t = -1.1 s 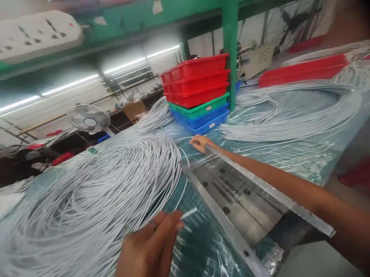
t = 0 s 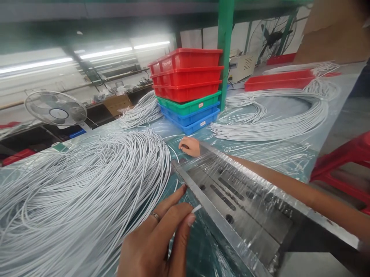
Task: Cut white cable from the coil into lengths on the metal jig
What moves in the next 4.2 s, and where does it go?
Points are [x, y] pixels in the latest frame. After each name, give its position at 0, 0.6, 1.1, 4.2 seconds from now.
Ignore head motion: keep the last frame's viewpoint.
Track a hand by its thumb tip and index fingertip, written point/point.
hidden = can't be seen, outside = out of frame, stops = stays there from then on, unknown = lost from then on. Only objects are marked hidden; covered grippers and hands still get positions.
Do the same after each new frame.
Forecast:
white cable strand: [175, 187] [175, 186] [175, 189] [81, 264]
right hand: [181, 148]/[180, 150] [182, 149]/[181, 150] [182, 149]/[180, 150] [123, 163]/[112, 172]

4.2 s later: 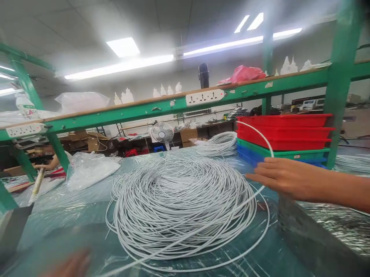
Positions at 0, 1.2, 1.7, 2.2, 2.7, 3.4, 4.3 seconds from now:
white cable strand: [223, 219] [245, 239] [270, 217] [288, 209] [267, 226] [252, 244] [229, 273]
right hand: [260, 176]/[245, 178] [270, 182]/[260, 178] [267, 188]/[260, 184] unknown

